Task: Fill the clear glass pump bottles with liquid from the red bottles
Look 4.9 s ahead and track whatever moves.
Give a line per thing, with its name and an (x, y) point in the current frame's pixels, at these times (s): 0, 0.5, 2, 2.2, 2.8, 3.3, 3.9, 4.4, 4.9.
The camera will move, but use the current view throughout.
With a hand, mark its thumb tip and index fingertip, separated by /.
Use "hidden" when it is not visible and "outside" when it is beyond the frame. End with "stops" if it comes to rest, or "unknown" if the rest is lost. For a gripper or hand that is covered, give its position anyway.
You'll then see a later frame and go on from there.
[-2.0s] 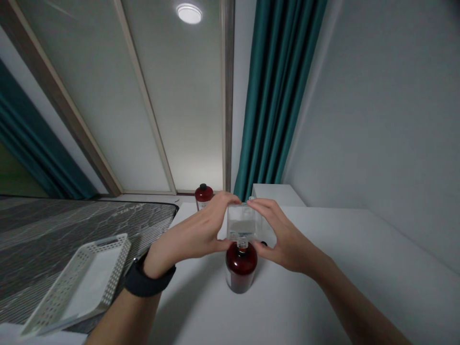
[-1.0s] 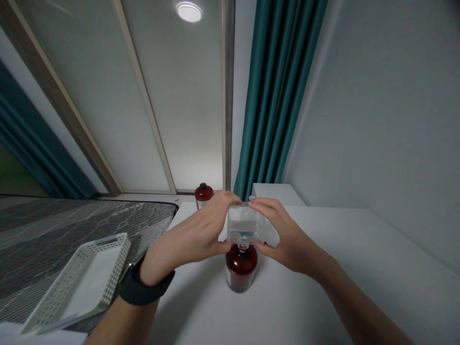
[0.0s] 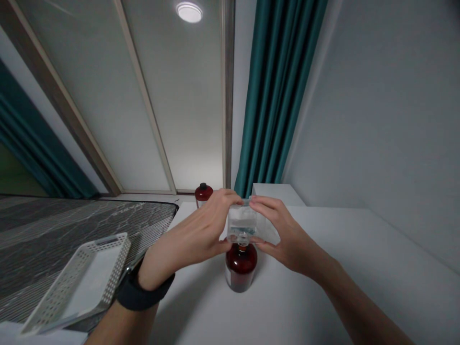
left hand: (233, 233)/(250, 210) (234, 234)/(248, 209) (232, 230)/(247, 208) (232, 232)/(247, 207) (233, 228)/(248, 210) stops
right hand: (253, 236)/(248, 204) (253, 235)/(247, 205) (256, 233)/(249, 207) (256, 232)/(249, 206) (258, 229)/(250, 208) (257, 228)/(251, 210) (257, 230)/(248, 214) (257, 230)/(249, 218) (258, 230)/(250, 220)

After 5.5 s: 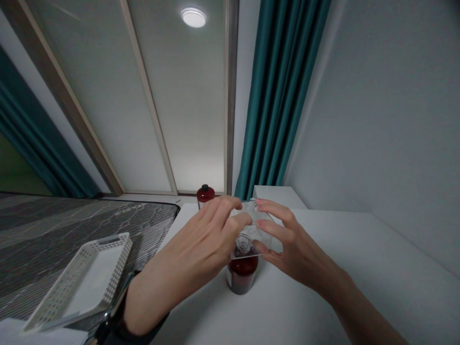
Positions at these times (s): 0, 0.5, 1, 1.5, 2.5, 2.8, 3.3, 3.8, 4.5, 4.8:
clear square glass bottle: (248, 233) (248, 233) (247, 233) (252, 228) (249, 226) (247, 227) (221, 231) (206, 239) (209, 243) (210, 243)
open red bottle: (242, 269) (242, 269) (242, 269) (242, 269) (242, 269) (242, 269) (242, 269) (241, 272) (242, 266) (245, 247)
left hand: (232, 233)/(248, 225) (232, 232)/(248, 223) (232, 236)/(253, 218) (239, 240)/(256, 207) (237, 236)/(253, 208) (235, 237)/(248, 209) (211, 246)/(220, 212) (201, 252)/(202, 224) (206, 253)/(204, 227) (206, 254)/(205, 229)
right hand: (262, 236)/(253, 228) (262, 237)/(252, 228) (259, 239)/(253, 217) (261, 242)/(256, 205) (259, 227)/(257, 205) (260, 228)/(259, 201) (256, 252)/(257, 221) (242, 286)/(243, 247) (243, 274)/(246, 239) (245, 251)/(248, 224)

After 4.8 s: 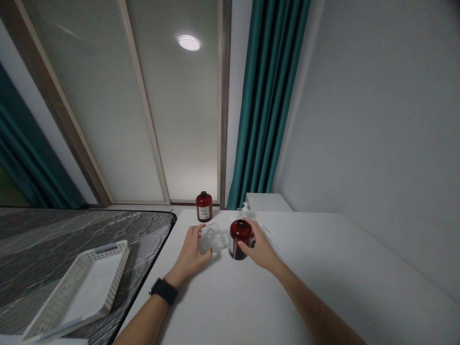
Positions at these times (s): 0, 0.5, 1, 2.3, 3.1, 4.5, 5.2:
clear square glass bottle: (211, 239) (212, 241) (214, 240) (225, 251) (227, 258) (232, 265) (233, 266)
white pump head with tube: (267, 232) hidden hidden (268, 237) (258, 240) (240, 253) (241, 254)
left hand: (207, 248)/(207, 227) (209, 250)/(209, 229) (210, 250)/(210, 227) (222, 260)/(222, 236) (223, 269)/(227, 242) (233, 274)/(235, 250) (232, 274)/(234, 252)
right hand: (240, 241)/(242, 220) (240, 235)/(243, 212) (263, 238)/(258, 226) (267, 240)/(268, 238) (261, 236)/(261, 227) (242, 259)/(234, 246) (242, 263)/(240, 238)

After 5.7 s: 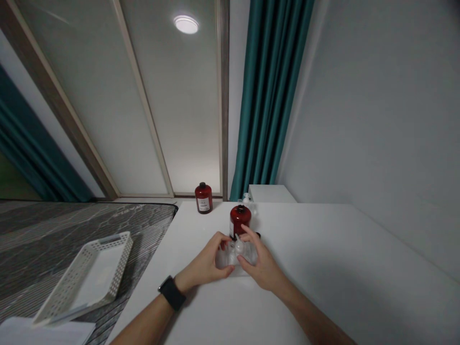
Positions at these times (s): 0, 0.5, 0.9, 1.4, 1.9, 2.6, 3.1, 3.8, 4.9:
right hand: (241, 256)/(241, 226) (241, 256)/(240, 228) (240, 258)/(239, 228) (240, 257)/(239, 228) (240, 258)/(237, 231) (240, 254)/(236, 232) stops

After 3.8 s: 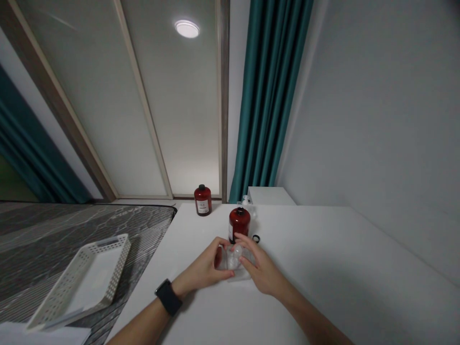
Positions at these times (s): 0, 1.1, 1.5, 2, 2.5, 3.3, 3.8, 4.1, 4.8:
clear square glass bottle: (234, 263) (234, 262) (235, 262) (265, 244) (277, 232) stops
white pump head with tube: (238, 252) (238, 250) (238, 250) (269, 231) (280, 221) stops
left hand: (234, 273)/(230, 249) (234, 273)/(229, 250) (234, 272)/(229, 250) (227, 254)/(227, 248) (229, 257)/(230, 252) (228, 257)/(230, 251) (229, 259)/(232, 252) (228, 258)/(231, 252) (225, 236)/(220, 220)
right hand: (240, 258)/(234, 236) (242, 257)/(235, 238) (243, 256)/(238, 236) (270, 234)/(271, 215) (282, 225)/(285, 209) (285, 228)/(283, 213) (261, 246)/(254, 228) (260, 246)/(253, 228) (256, 243)/(249, 239)

